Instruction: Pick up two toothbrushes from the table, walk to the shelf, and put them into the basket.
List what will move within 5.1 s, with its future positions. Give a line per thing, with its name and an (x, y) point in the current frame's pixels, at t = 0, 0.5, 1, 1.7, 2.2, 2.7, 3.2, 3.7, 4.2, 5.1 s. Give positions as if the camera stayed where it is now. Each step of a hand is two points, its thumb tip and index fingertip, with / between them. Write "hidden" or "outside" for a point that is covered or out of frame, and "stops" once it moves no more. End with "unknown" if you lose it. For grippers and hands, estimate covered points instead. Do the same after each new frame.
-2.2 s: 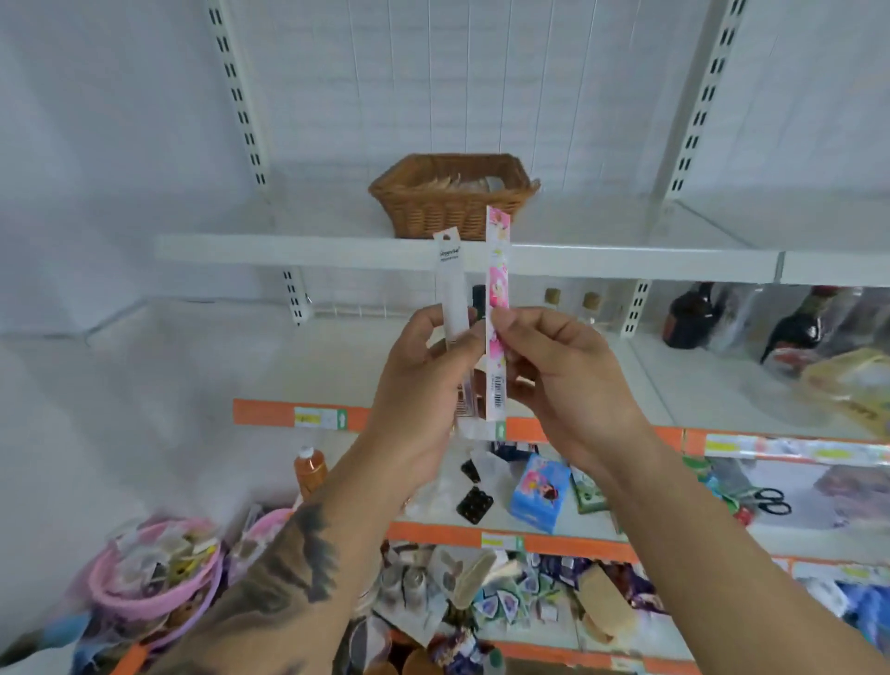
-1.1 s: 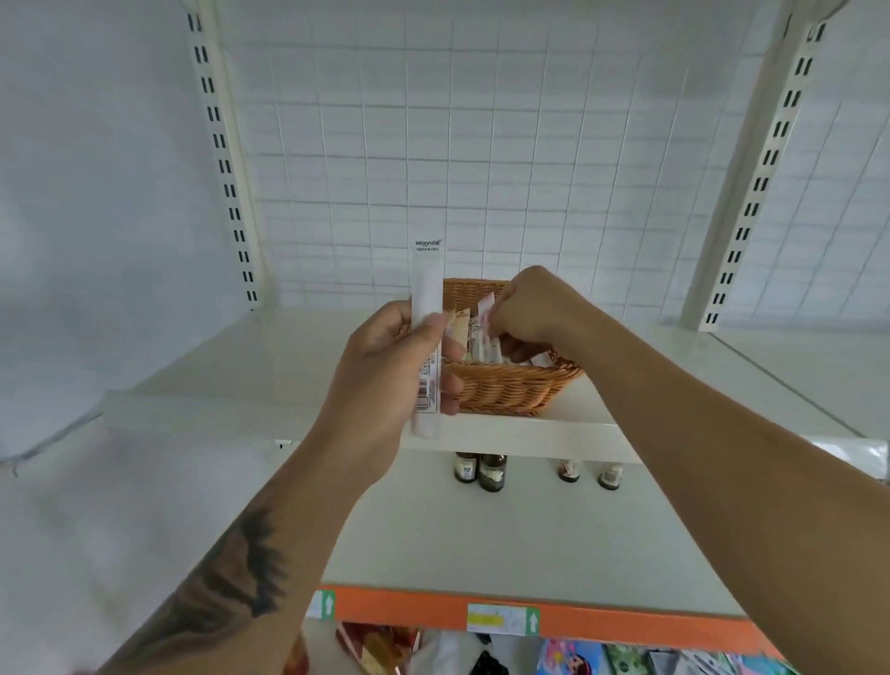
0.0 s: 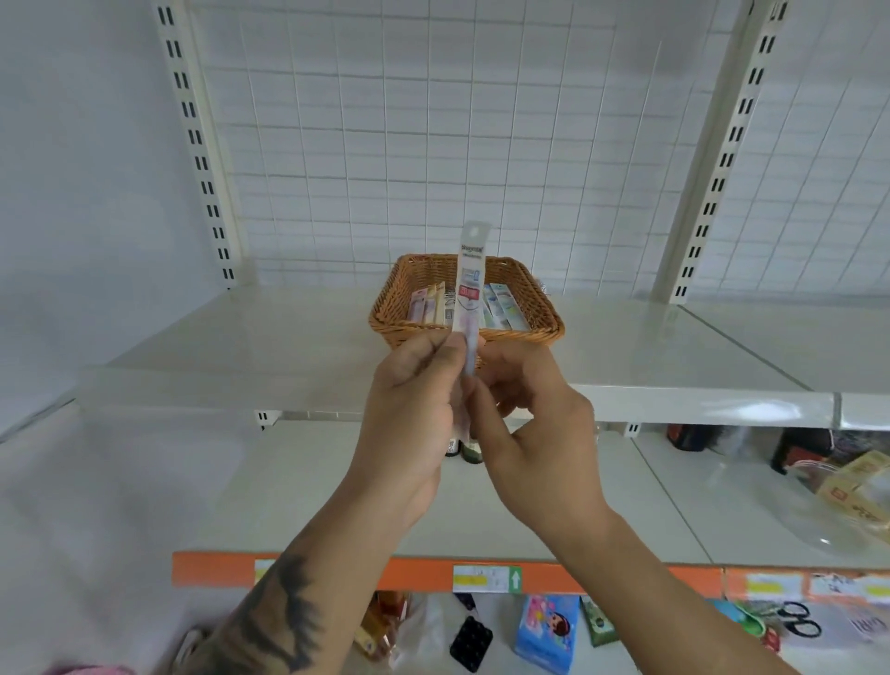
white toothbrush pack: (467, 327) (489, 297) (499, 312) hidden hidden hidden hidden hidden hidden hidden
left hand: (456, 340)/(486, 341) (418, 405)/(392, 372) (415, 410)/(387, 369) (382, 652)/(347, 585) outside unknown
right hand: (474, 382)/(478, 355) (503, 293)/(499, 296) (508, 291)/(494, 291) (414, 613)/(403, 553) outside unknown

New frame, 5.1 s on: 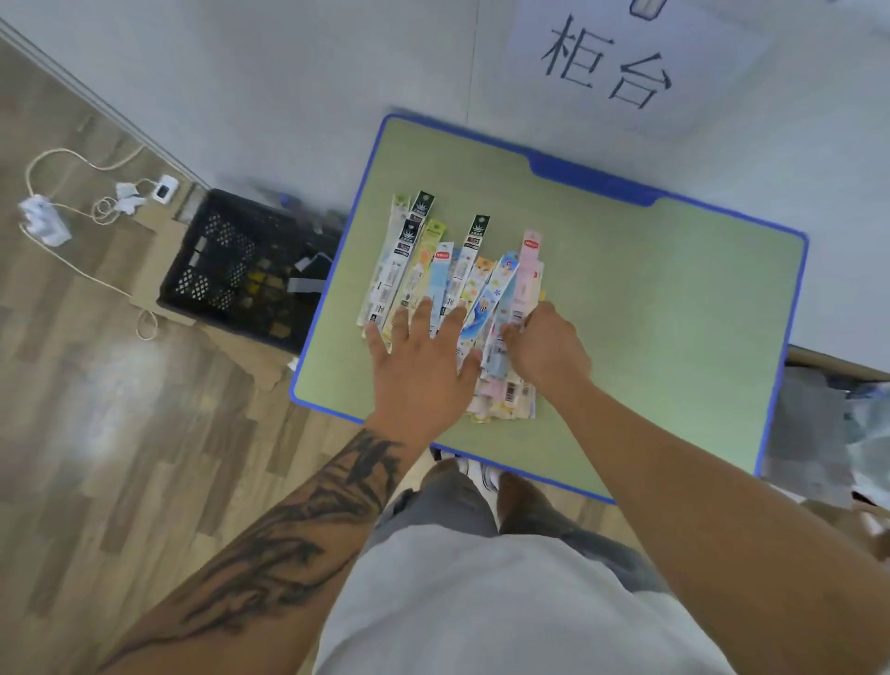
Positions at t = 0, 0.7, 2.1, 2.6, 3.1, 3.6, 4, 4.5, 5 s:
pale pink toothbrush pack with red logo: (523, 292) (499, 302) (743, 530) outside outside outside outside hidden hidden
yellow toothbrush pack with red logo: hidden (541, 296) (845, 635) outside outside outside outside hidden hidden
left hand: (474, 348)/(457, 302) (499, 305)/(492, 297) (731, 558)/(760, 560) outside outside outside outside unknown
right hand: (511, 324)/(531, 329) (499, 331)/(507, 347) (783, 626)/(795, 639) outside outside outside outside unknown

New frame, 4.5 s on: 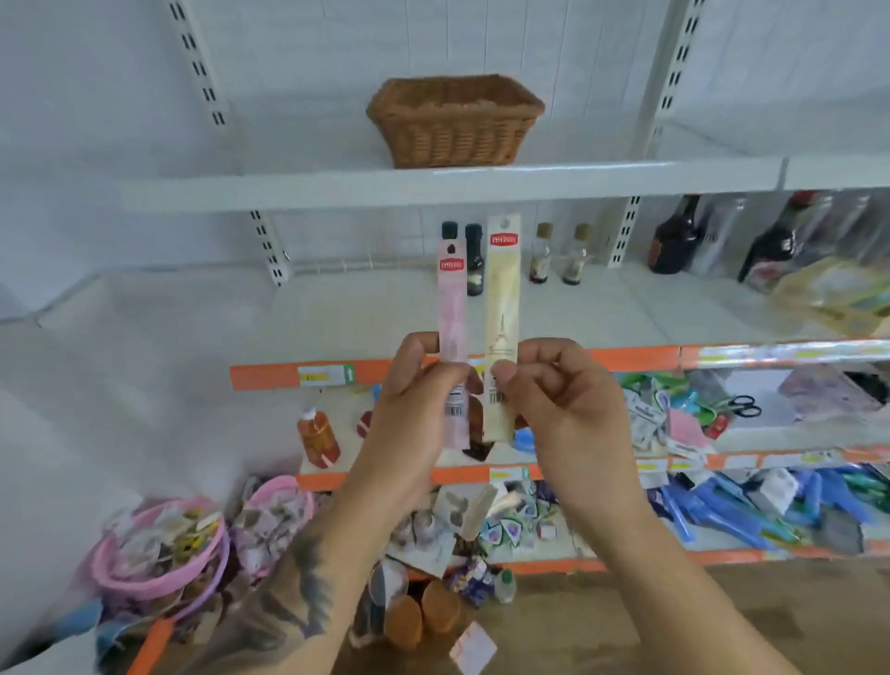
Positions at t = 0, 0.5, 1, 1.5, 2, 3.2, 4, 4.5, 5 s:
pale pink toothbrush pack with red logo: (453, 342) (474, 124) (437, 0) (413, 40) (399, 65) (493, 77) (493, 69) hidden hidden
yellow toothbrush pack with red logo: (501, 327) (504, 110) outside (491, 68) (475, 95) (472, 76) (472, 76) hidden hidden
left hand: (466, 368)/(467, 358) (497, 142)/(508, 146) (482, 39)/(482, 41) (444, 56)/(450, 67) (424, 78)/(431, 73) (425, 206)/(412, 176) (392, 221)/(373, 176) outside unknown
right hand: (505, 364)/(509, 366) (516, 144)/(517, 142) (503, 26)/(504, 8) (506, 55)/(493, 59) (495, 68)/(484, 69) (508, 83)/(492, 81) (424, 159)/(429, 130) outside unknown

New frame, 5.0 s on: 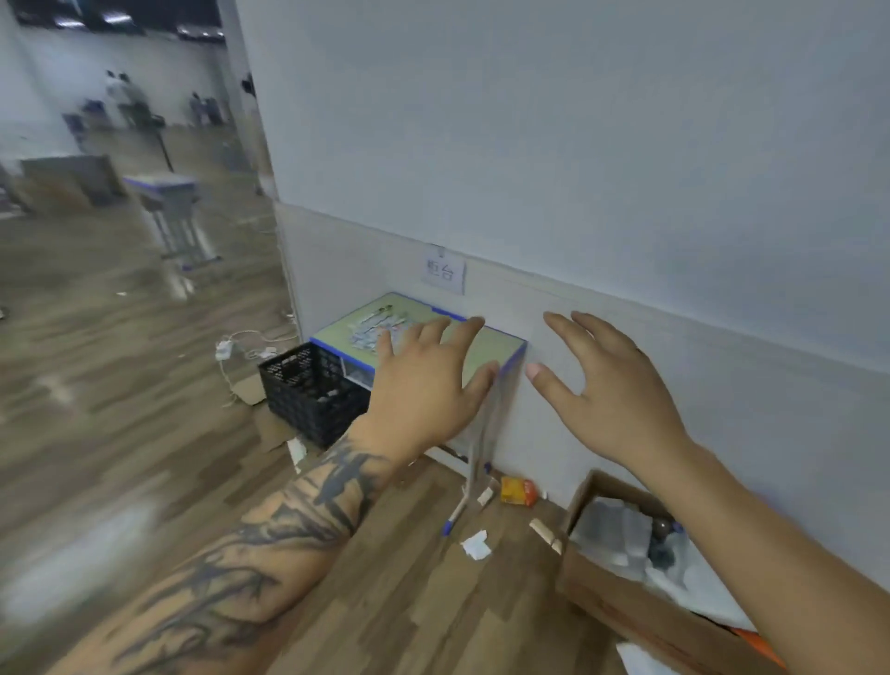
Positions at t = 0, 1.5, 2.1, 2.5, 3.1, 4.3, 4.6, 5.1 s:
blue cartoon toothbrush pack: hidden (389, 331) (389, 331) (389, 331) (395, 327) (387, 326) (403, 326) (435, 368)
light blue toothbrush pack with red logo: hidden (403, 335) (403, 335) (403, 335) (403, 335) (405, 332) (412, 327) (439, 372)
left hand: (494, 357)/(479, 312) (370, 325)/(364, 319) (385, 318)/(389, 315) (379, 320)/(385, 319) (378, 314)/(381, 321) (381, 321)/(381, 321) (397, 322)/(398, 320) (421, 364)/(425, 366)
right hand: (535, 360)/(549, 310) (376, 334)/(383, 329) (386, 329)/(399, 334) (387, 318)/(390, 329) (394, 319)/(393, 324) (396, 326)/(399, 332) (402, 321)/(404, 325) (421, 363)/(424, 368)

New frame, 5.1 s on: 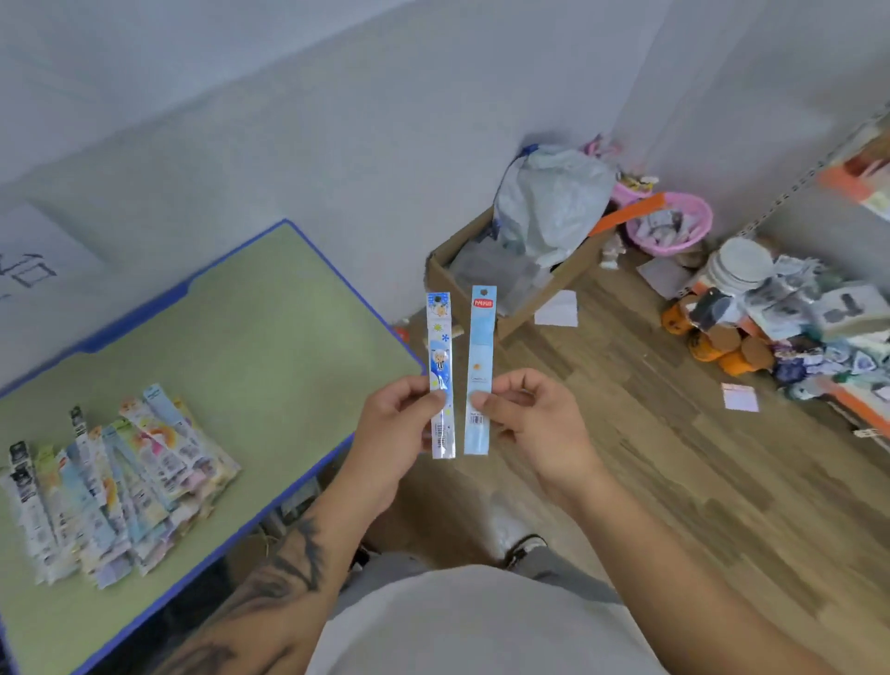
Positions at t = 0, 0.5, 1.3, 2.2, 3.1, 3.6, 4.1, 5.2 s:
blue cartoon toothbrush pack: (441, 376) (793, 392) outside outside outside outside outside outside
light blue toothbrush pack with red logo: (480, 370) (862, 392) outside outside outside outside outside outside
left hand: (439, 400)/(450, 394) (799, 413)/(798, 413) outside outside outside outside outside outside
right hand: (472, 399)/(487, 396) (864, 418)/(874, 424) outside outside outside outside outside outside

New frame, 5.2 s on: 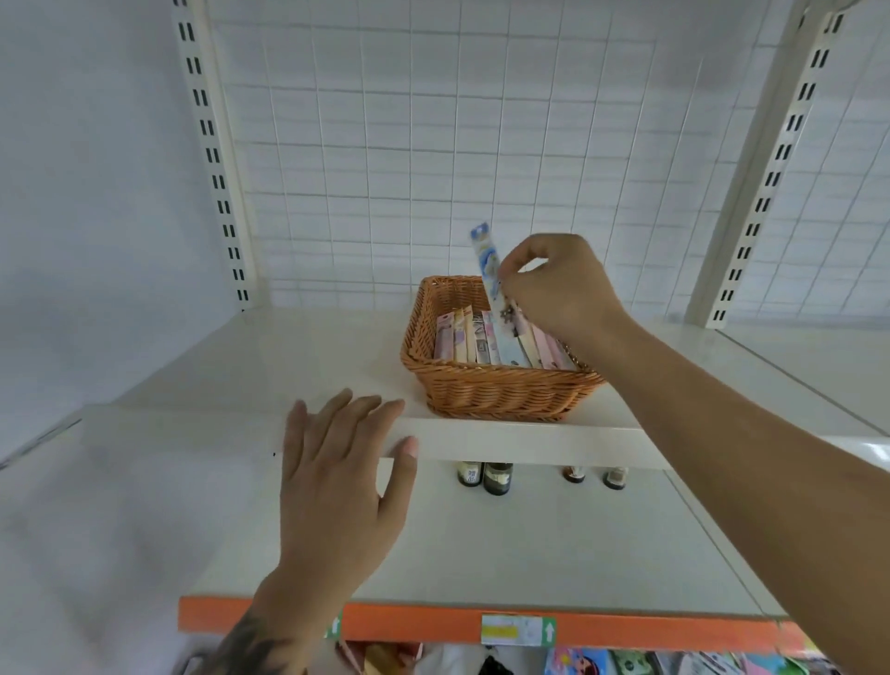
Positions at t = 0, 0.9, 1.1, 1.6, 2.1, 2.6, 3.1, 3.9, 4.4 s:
blue cartoon toothbrush pack: (496, 295) (486, 328) (486, 328) hidden hidden hidden hidden hidden hidden
left hand: (401, 444)/(392, 416) (403, 470)/(388, 409) (363, 518)/(341, 454) outside unknown
right hand: (520, 276)/(506, 278) (445, 428)/(458, 369) (454, 495)/(448, 425) outside unknown

